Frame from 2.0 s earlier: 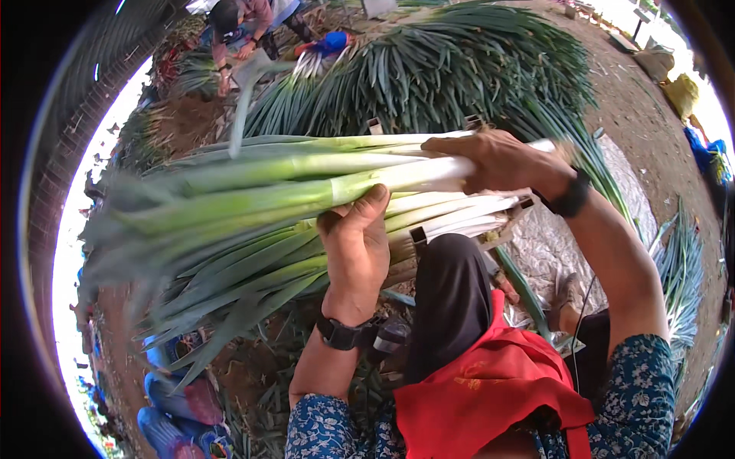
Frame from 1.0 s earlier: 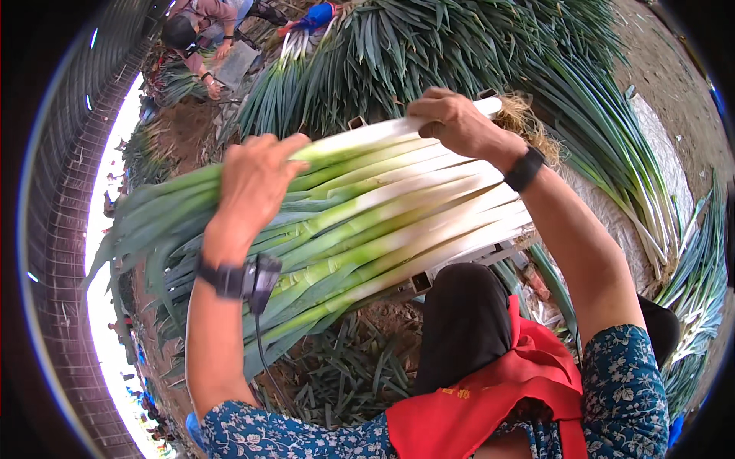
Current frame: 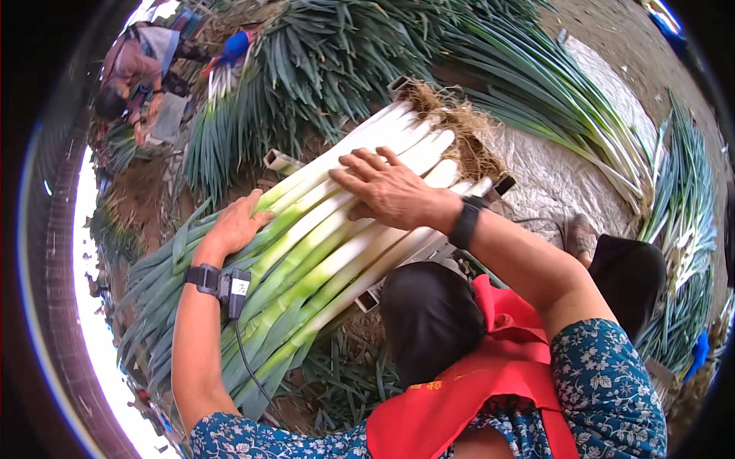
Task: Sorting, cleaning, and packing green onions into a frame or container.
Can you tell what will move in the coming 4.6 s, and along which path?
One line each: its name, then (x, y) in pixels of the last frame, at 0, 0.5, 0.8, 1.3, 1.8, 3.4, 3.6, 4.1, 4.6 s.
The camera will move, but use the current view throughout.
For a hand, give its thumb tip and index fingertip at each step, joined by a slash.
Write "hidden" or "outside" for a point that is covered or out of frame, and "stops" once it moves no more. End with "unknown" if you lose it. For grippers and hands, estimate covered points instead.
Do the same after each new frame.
bunch of green onions: hidden (581, 119) (581, 119) (578, 123) (563, 126) (585, 282) (608, 280) (270, 237) (280, 280)
left hand: (273, 214)/(260, 189) (312, 231)/(291, 182) (359, 207)/(332, 162) (365, 218)/(331, 171) (353, 227)/(321, 180) (554, 245)/(568, 245) (608, 251)/(610, 244) (203, 304)/(207, 261) (273, 330)/(275, 307)
right hand: (351, 214)/(335, 171) (346, 219)/(326, 179) (539, 161)/(538, 154) (615, 191)/(627, 170) (614, 199)/(621, 181) (608, 383)/(593, 366) (605, 416)/(609, 359) (536, 241)/(503, 190) (440, 224)/(422, 200)

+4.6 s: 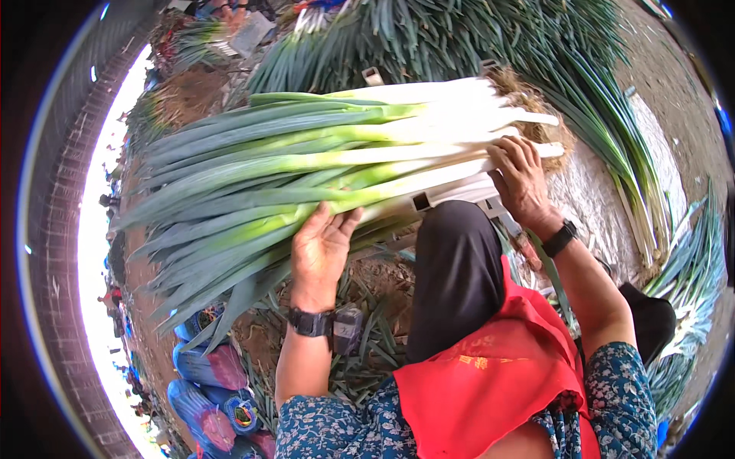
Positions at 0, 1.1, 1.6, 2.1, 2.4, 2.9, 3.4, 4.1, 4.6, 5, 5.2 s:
bunch of green onions: (350, 161) (389, 151) (368, 164) (349, 137) (374, 124) (374, 142) (365, 126) (353, 68) (393, 102) hidden hidden
left hand: (320, 204)/(329, 188) (342, 223)/(342, 204) (352, 199)/(346, 172) (362, 201)/(354, 186) (356, 205)/(350, 188) (353, 206)/(357, 188) (356, 184)/(353, 157) (354, 186)/(347, 164) (342, 182)/(341, 161) (341, 183)/(326, 150) (355, 173)/(351, 142)
right hand: (496, 175)/(491, 147) (426, 173)/(420, 159) (448, 177)/(439, 160) (446, 141)/(444, 121) (413, 132)/(409, 117) (418, 146)/(417, 143) (465, 109)/(467, 101) (332, 93)/(329, 81) (368, 124)/(366, 120) (661, 117)/(655, 104) (680, 205)/(682, 204)

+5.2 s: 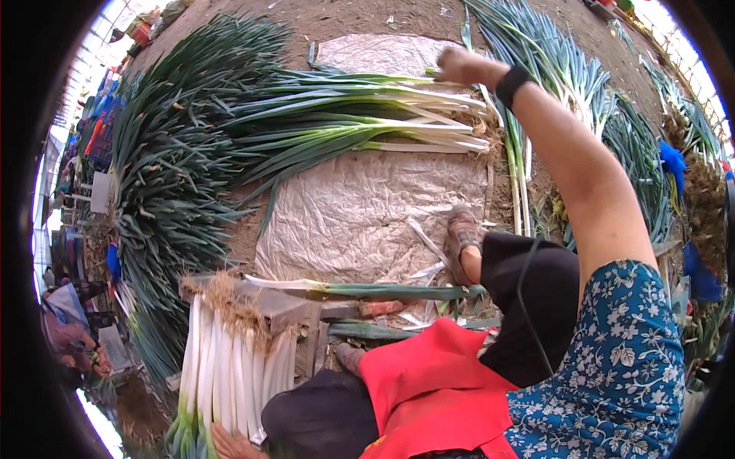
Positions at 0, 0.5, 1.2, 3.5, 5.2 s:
bunch of green onions: (356, 130) (361, 132) (352, 190) (488, 302) (423, 246)
left hand: (237, 426)/(215, 420) (240, 453)/(219, 443) (236, 434)/(217, 425) (466, 295)/(473, 283) (299, 291)/(306, 283)
right hand: (438, 77)/(440, 70) (439, 145)/(436, 126) (404, 237)/(406, 227) (525, 362)/(512, 330) (567, 217)/(558, 181)

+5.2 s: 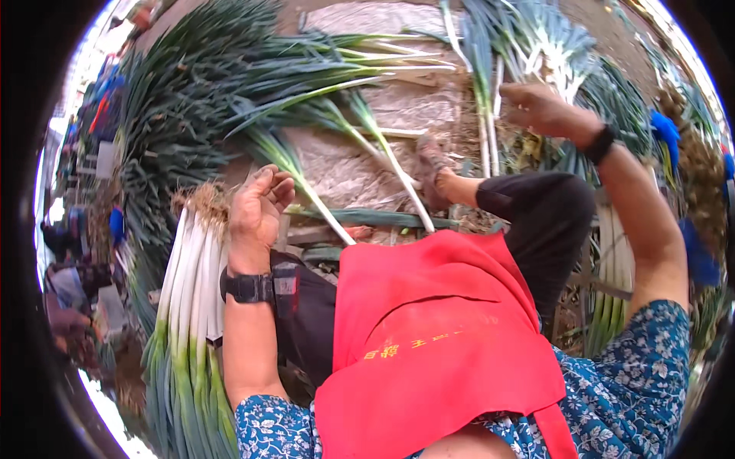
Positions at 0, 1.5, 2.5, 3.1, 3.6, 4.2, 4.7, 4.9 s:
bunch of green onions: (362, 143) (365, 160) (340, 151) (168, 270) (191, 354) (213, 373) (196, 388) (145, 374)
left hand: (259, 178)/(266, 174) (370, 205)/(372, 208) (330, 152)/(344, 143) (121, 290)/(118, 266) (188, 387)/(187, 380) (223, 389)/(213, 374) (196, 411)/(175, 403) (143, 400)/(124, 394)
right hand: (505, 122)/(494, 95) (401, 187)/(391, 192) (382, 201)/(383, 194) (324, 312)/(294, 285) (192, 289)/(183, 286) (228, 316)/(215, 310) (212, 324)/(194, 314) (160, 304)/(144, 292)

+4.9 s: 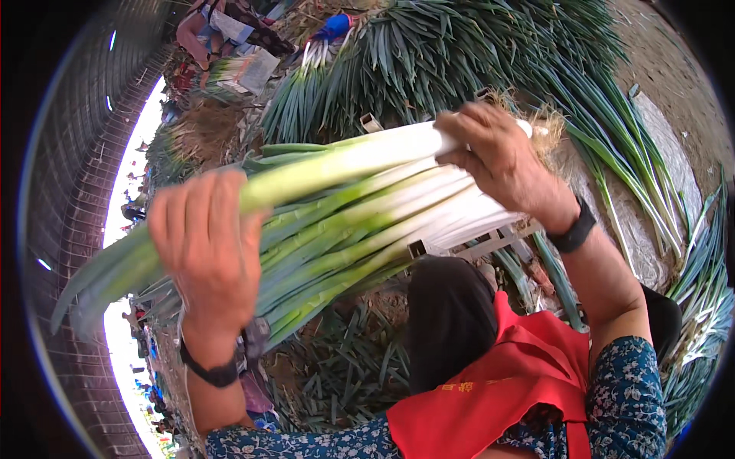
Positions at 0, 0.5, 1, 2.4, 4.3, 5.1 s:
bunch of green onions: (299, 178) (358, 143) (356, 144) (348, 158) (345, 153) hidden
left hand: (265, 209)/(246, 173) (346, 147)/(335, 143) (348, 150)/(329, 152) (360, 146)/(346, 151) (309, 150)/(299, 161) (402, 124)/(406, 103)
right hand: (443, 160)/(443, 126) (429, 126)/(434, 123) (434, 125)/(436, 127) (381, 149)/(387, 144) (426, 169)/(412, 130) (396, 158)/(401, 115)

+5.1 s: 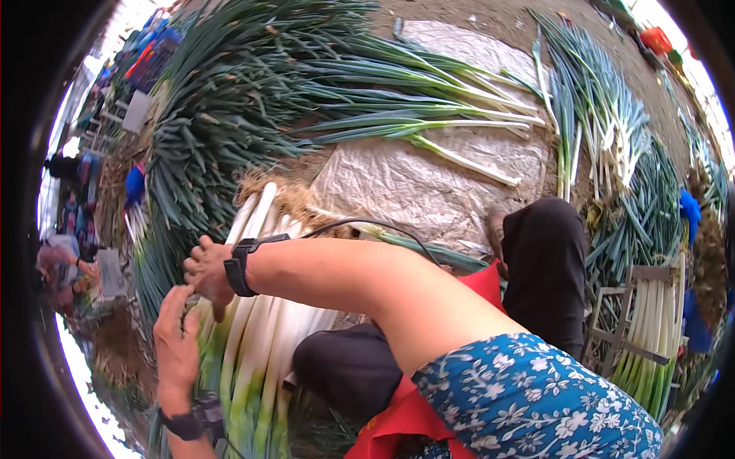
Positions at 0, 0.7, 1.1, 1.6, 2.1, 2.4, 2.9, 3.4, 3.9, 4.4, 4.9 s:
bunch of green onions: (408, 124) (408, 124) (432, 136) (416, 177) (418, 190) (433, 185) (270, 300) (259, 354) (238, 322) (243, 335) (245, 334)
left hand: (195, 314)/(186, 287) (310, 282)/(289, 247) (303, 301)/(285, 268) (308, 287)/(292, 265) (355, 246)/(337, 221) (456, 262)/(434, 223) (262, 417)/(231, 392) outside/(211, 432) (293, 422)/(275, 397) (215, 371)/(205, 358) (217, 367)/(201, 362)
right hand: (224, 321)/(201, 279) (479, 155)/(481, 145) (499, 137)/(499, 121) (471, 187)/(471, 180) (498, 258)/(489, 250) (529, 348)/(507, 312) (394, 356)/(385, 338) (423, 393)/(356, 366) (273, 257)/(248, 256) (275, 198)/(256, 187) (269, 237)/(267, 226)

